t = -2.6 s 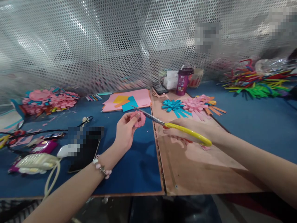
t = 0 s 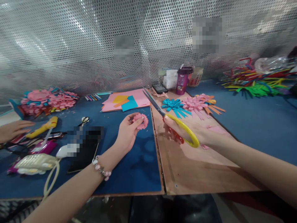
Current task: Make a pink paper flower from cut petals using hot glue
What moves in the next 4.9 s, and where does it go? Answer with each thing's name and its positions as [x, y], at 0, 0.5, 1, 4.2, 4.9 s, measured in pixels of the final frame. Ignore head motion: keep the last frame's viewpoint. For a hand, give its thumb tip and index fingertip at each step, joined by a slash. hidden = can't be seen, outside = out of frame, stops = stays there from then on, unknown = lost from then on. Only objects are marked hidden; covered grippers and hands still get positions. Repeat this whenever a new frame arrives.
pink paper flower: [141, 121] [138, 118] [136, 118] stops
left hand: [144, 118]/[139, 114] [140, 115]/[136, 115] [139, 115]/[136, 116] [137, 114]/[131, 114] [138, 115]/[133, 113]

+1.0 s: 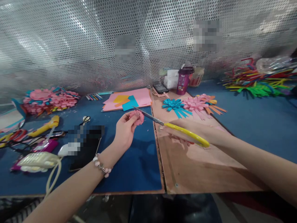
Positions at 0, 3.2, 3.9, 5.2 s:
pink paper flower: [137, 117] [134, 116] [136, 117] [113, 109]
left hand: [140, 114]/[137, 115] [138, 113]/[132, 113] [139, 114]/[134, 112] [118, 107]/[114, 111]

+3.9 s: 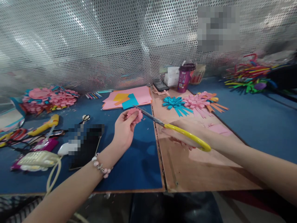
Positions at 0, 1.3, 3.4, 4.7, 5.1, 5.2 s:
pink paper flower: [136, 115] [112, 108] [123, 112] [126, 114] stops
large scissors with yellow and red handles: [171, 127] hidden [128, 156] stops
left hand: [139, 112]/[134, 111] [117, 106]/[113, 109] [126, 108]/[124, 109] [128, 110]/[127, 110] stops

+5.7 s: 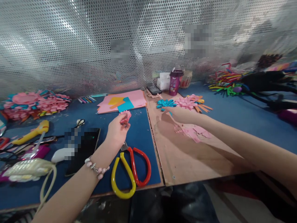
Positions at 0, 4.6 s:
pink paper flower: [125, 117] [134, 121]
left hand: [128, 113]/[125, 114] [137, 118]/[135, 117]

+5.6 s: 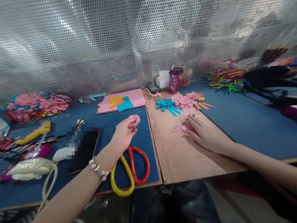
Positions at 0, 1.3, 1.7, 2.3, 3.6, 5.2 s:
pink paper flower: [134, 121] [130, 118] [130, 118] [131, 119] [132, 122] [121, 119]
left hand: [138, 118]/[135, 117] [132, 115]/[130, 114] [132, 115]/[131, 115] [136, 116]/[133, 116] [134, 118]/[131, 121] [123, 117]/[122, 114]
right hand: [188, 132]/[184, 123] [155, 127]/[157, 116] [173, 139]/[173, 134] [167, 127]/[162, 123] [138, 107]/[136, 105] [117, 110]/[117, 105]

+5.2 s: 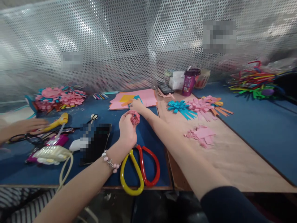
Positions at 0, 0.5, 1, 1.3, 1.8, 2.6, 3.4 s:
pink paper flower: [133, 118] [136, 120] [136, 120] [137, 121] [144, 121] [151, 121] [158, 127]
orange paper strip: [126, 103] hidden hidden hidden [159, 118] [168, 124] [174, 117]
left hand: [135, 116]/[134, 113] [136, 117]/[136, 114] [135, 117]/[136, 114] [139, 117]/[137, 118] [146, 121]/[144, 117] [151, 121]/[150, 116] [157, 127]/[156, 120]

